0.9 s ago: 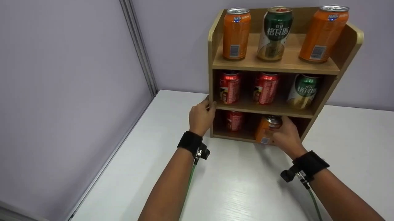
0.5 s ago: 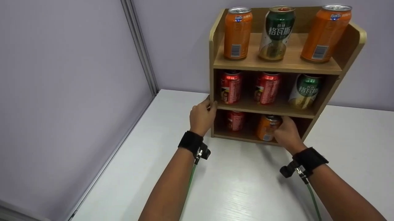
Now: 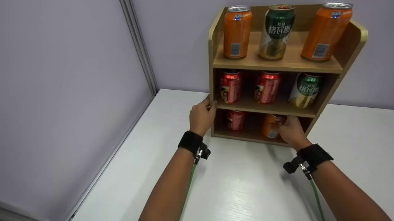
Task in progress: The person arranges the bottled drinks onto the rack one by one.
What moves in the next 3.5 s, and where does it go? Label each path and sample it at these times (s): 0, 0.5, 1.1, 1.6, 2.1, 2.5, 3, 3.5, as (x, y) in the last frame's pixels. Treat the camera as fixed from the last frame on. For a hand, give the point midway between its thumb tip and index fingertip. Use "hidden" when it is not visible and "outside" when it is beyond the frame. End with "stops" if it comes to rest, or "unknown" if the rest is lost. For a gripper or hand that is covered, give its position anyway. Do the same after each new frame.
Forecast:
right hand: (273, 117) (281, 117) (276, 118) (276, 119) (275, 121) (281, 119) (292, 145) (315, 204)

